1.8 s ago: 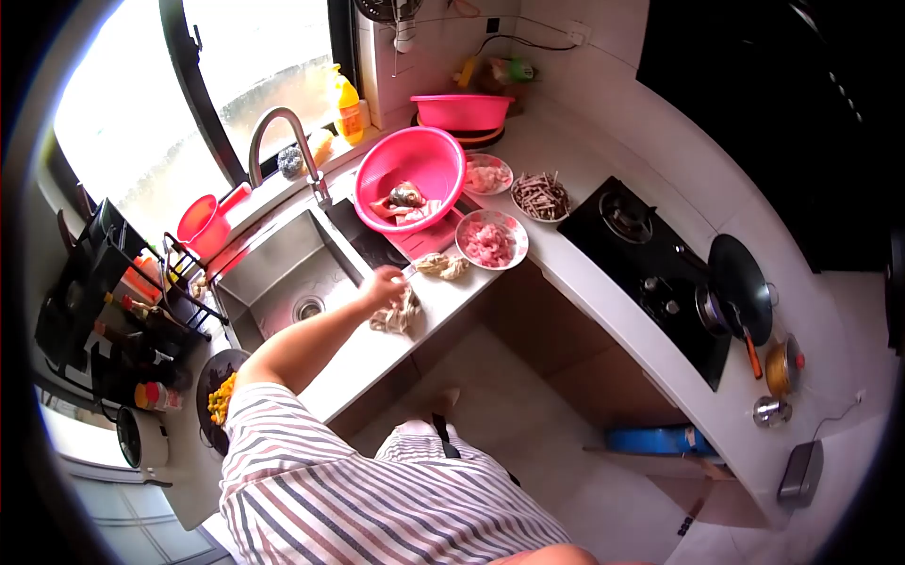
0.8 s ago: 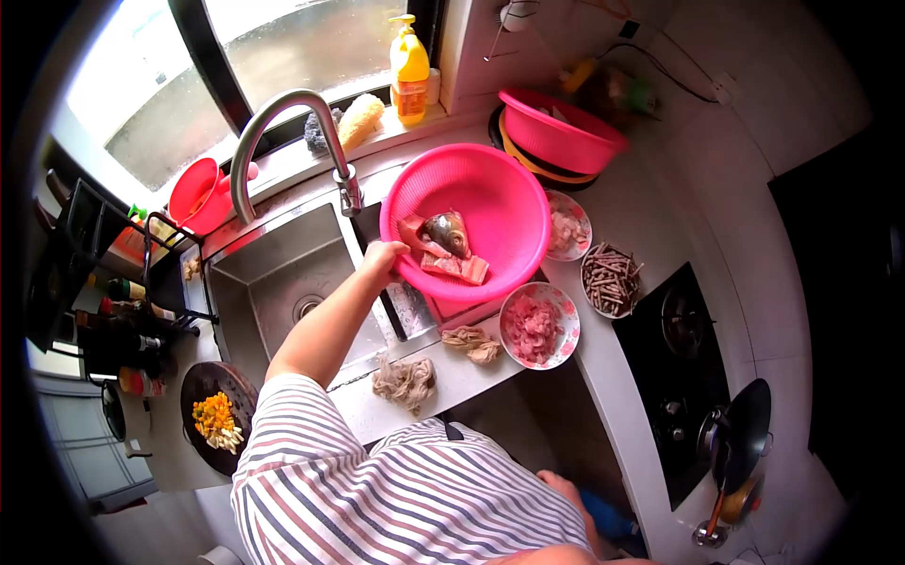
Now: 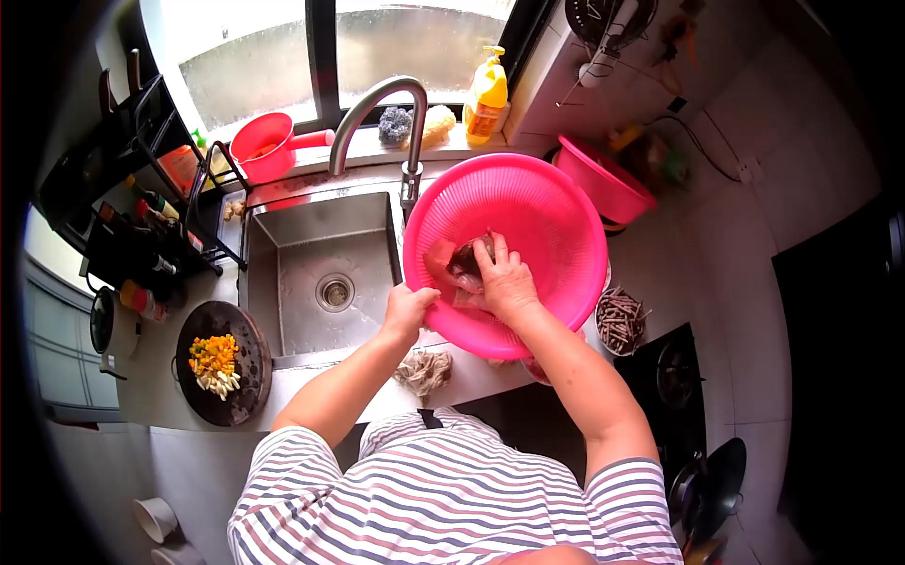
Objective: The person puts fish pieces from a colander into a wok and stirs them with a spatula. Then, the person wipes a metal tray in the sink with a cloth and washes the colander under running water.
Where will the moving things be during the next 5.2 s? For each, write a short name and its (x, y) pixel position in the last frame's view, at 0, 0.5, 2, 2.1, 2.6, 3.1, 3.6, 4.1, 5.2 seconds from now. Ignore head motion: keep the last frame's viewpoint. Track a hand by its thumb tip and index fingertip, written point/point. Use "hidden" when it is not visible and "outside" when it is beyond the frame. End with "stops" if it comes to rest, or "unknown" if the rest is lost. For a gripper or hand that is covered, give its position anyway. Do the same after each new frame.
pink plastic colander: (505, 256) (511, 263) (619, 328) (637, 350) (660, 390) (648, 442) (625, 435) (645, 420) (638, 439)
fish head: (471, 257) (492, 241) (713, 537) (704, 535) (697, 507) stops
pink fish chunk: (509, 299) (511, 310) (597, 368) (613, 384) (627, 424) (609, 474) (584, 445) (718, 482) hidden
reddish fish chunk: (440, 257) (451, 259) (563, 329) (585, 352) (619, 385) (622, 412) (590, 407) (613, 403) (598, 408)
fish chunk with grey skin: (468, 294) (480, 295) (583, 358) (601, 378) (624, 413) (608, 455) (610, 447) (611, 441) (591, 456)
left hand: (436, 289)/(439, 284) (442, 287)/(447, 286) (545, 356)/(544, 351) (567, 380)/(565, 373) (596, 415)/(594, 406) (596, 429)/(601, 422) (567, 422)/(571, 417) (588, 425)/(593, 412) (580, 433)/(584, 429)
right hand: (468, 293)/(482, 240) (504, 249)/(504, 227) (718, 534)/(712, 537) (710, 532)/(704, 535) (716, 539)/(714, 540) (659, 521)/(674, 507) (594, 466)/(602, 470) (723, 486)/(719, 501) (592, 432)/(615, 410)

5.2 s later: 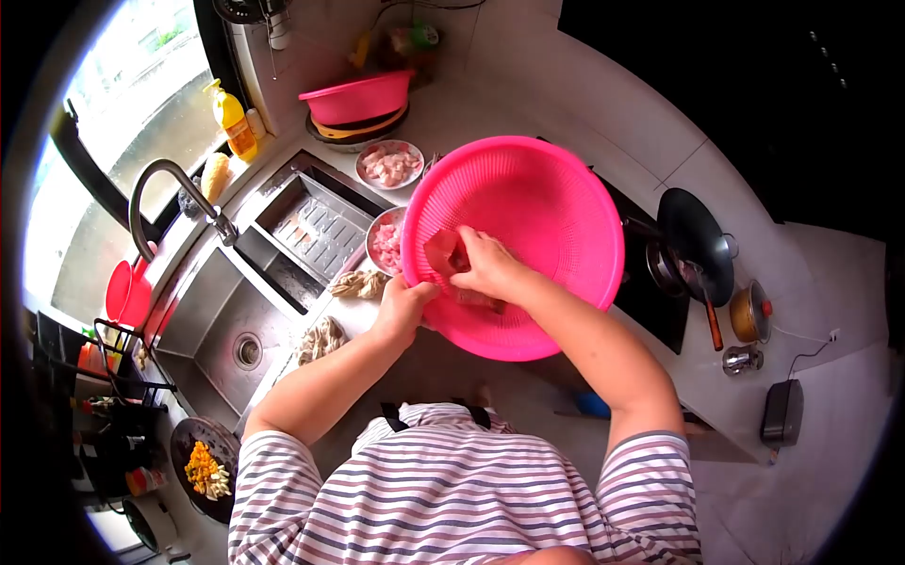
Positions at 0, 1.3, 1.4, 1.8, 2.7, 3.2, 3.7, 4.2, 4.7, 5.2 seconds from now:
pink plastic colander: (513, 247) (494, 244) (491, 248) (508, 247) (533, 268) (530, 263) (500, 268) (472, 266) (476, 265) (482, 265)
metal spatula with wooden handle: (708, 307) (708, 307) (708, 307) (708, 307) (708, 307) (708, 307) (724, 303) (706, 293) (696, 264) (703, 279)
reddish fish chunk: (444, 251) (669, 217) (670, 218) (676, 222) (690, 233) stops
fish chunk with grey skin: (478, 297) (507, 270) (501, 274) (489, 275) (693, 246) (733, 249) stops
left hand: (434, 284)/(441, 278) (440, 296)/(433, 289) (433, 301)/(426, 293) (428, 287)/(427, 277) (460, 298)/(459, 293) (469, 302)/(465, 295) (424, 311)/(420, 304) (400, 314)/(399, 303) (408, 310)/(405, 302) (412, 310)/(409, 303)
right hand: (461, 276)/(466, 242) (672, 223)/(671, 204) (679, 210)/(681, 187) (646, 224)/(636, 182) (676, 262)/(679, 247) (718, 291)/(731, 292) (723, 327)/(727, 315) (704, 326)/(712, 313) (695, 287)/(701, 275) (706, 297)/(708, 295)

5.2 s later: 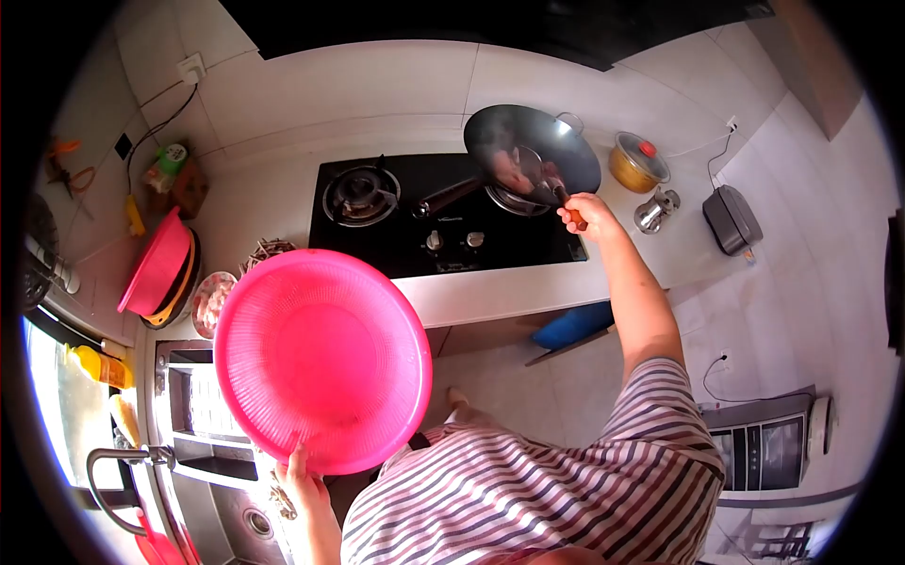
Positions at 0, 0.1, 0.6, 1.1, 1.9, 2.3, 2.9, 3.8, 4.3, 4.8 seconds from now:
pink plastic colander: (322, 362) (323, 363) (319, 365) (328, 368) (327, 360) (328, 359) (336, 361) (338, 350) (338, 348) (327, 351)
metal spatula with wooden handle: (553, 188) (543, 178) (547, 173) (554, 169) (582, 200) (554, 191) (533, 159) (571, 205) (587, 185) (564, 167)
left hand: (300, 448)/(295, 441) (299, 447)/(296, 442) (303, 451)/(298, 447) (305, 451)/(298, 446) (302, 443)/(298, 436) (307, 443)/(301, 437) (313, 446)/(310, 441) (311, 432)/(309, 427) stops
right hand: (567, 205)/(568, 202) (555, 198)/(556, 195) (564, 202)/(561, 185) (564, 201)/(566, 182) (605, 226)/(600, 210) (571, 219)/(569, 206) (544, 185)/(543, 177) (590, 239)/(587, 222) (589, 210)/(593, 198) (575, 192)/(575, 182)

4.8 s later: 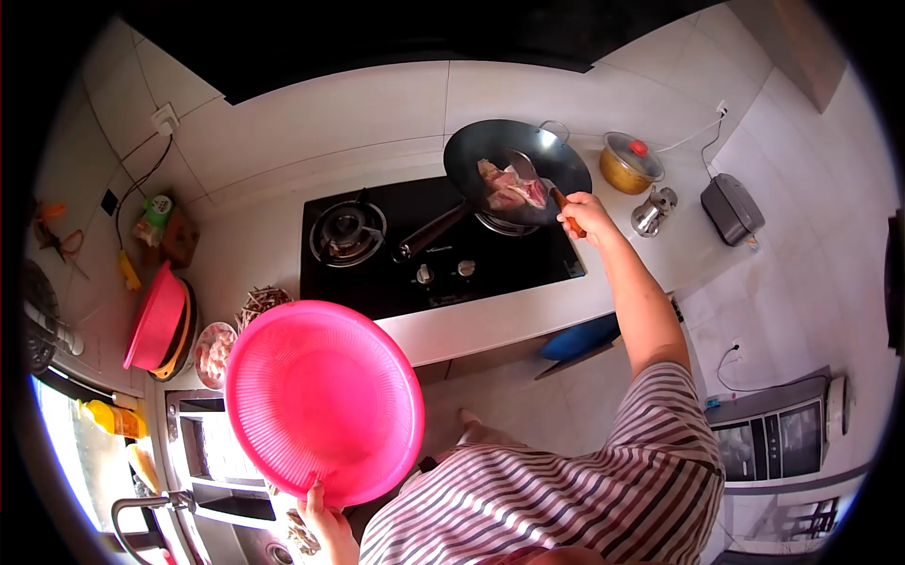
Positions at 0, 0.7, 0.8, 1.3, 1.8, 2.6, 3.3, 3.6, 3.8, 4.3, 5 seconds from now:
pink plastic colander: (324, 403) (333, 403) (335, 402) (339, 397) (334, 394) (344, 395) (345, 395) (344, 403) (339, 406) (336, 398) (335, 397)
metal spatula with wooden handle: (549, 188) (545, 193) (547, 193) (545, 175) (578, 198) (569, 197) (563, 212) (557, 193) (555, 179) (554, 178) (553, 195)
fish head: (532, 194) (532, 194) (532, 194) (532, 194) (532, 194) (532, 194) (532, 212) (530, 197) (522, 202) (497, 210) (497, 210)
left hand: (317, 486)/(311, 476) (325, 485)/(320, 478) (327, 484)/(322, 478) (329, 480)/(325, 476) (323, 475)/(318, 467) (330, 475)/(323, 469) (331, 475)/(326, 469) (336, 481)/(333, 476) (336, 483)/(334, 479) (327, 477)/(325, 471) (324, 475)/(321, 468)
right hand: (563, 212)/(563, 200) (557, 215)/(556, 204) (561, 215)/(560, 200) (558, 195)/(558, 184) (595, 225)/(595, 205) (591, 217)/(584, 203) (606, 219)/(593, 214) (575, 201)/(567, 198) (573, 186)/(574, 188) (580, 188)/(572, 182) (597, 200)/(586, 198)

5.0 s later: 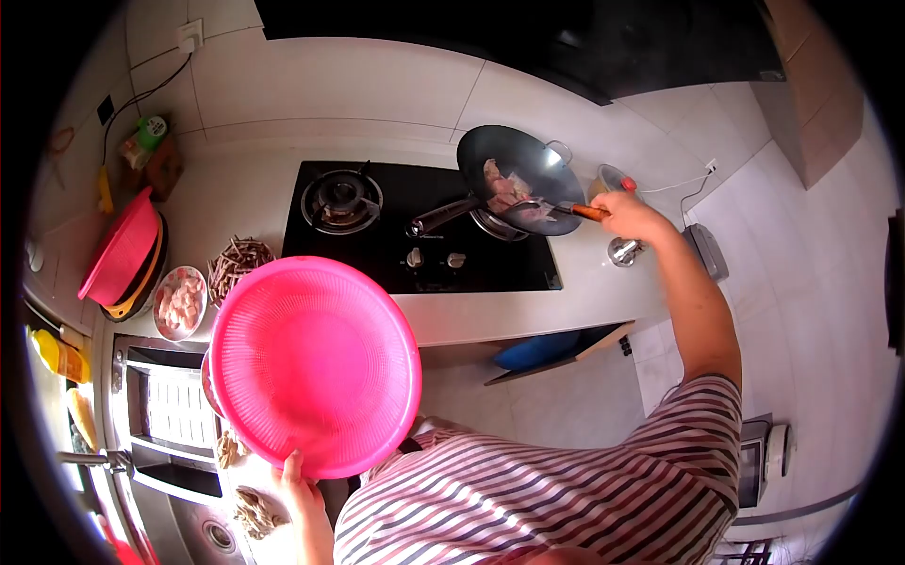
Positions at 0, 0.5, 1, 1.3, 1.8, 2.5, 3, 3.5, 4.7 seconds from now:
pink plastic colander: (315, 367) (318, 366) (326, 362) (325, 362) (322, 362) (308, 361) (290, 365) (303, 371) (315, 362)
metal spatula with wooden handle: (568, 208) (573, 205) (594, 217) (589, 221) (579, 191) (540, 204) (552, 189) (520, 181) (526, 194)
right hand: (607, 220)/(597, 217) (598, 222)/(593, 214) (623, 234)/(619, 220) (617, 238)/(610, 225) (599, 215)/(593, 203) (565, 228)/(561, 215) (568, 214)/(568, 203) (547, 205)/(545, 195) (549, 215)/(547, 205)

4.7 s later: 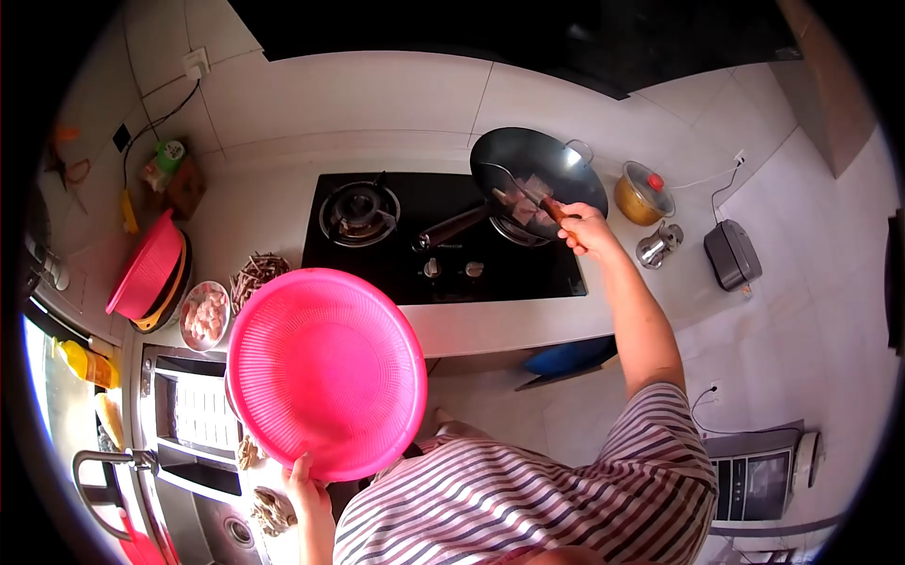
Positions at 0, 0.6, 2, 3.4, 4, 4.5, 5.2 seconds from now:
pink plastic colander: (327, 374) (335, 370) (283, 374) (225, 552) (232, 543) (214, 534) (214, 534)
metal spatula with wooden handle: (539, 199) (559, 208) (571, 249) (571, 249) hidden hidden hidden
small beige dishcloth: (247, 452) (247, 452) (247, 452) (181, 429) (185, 422) (208, 425) (204, 442)
left hand: (306, 453)/(301, 446) (311, 450)/(306, 443) (261, 476)/(265, 469) outside outside (217, 475)/(209, 464) (218, 480)/(205, 463)
right hand: (562, 221)/(561, 210) (581, 236)/(582, 225) (584, 233)/(584, 219) (172, 432)/(167, 426) (175, 425)/(171, 429) (210, 443)/(207, 446) (190, 448)/(188, 451)

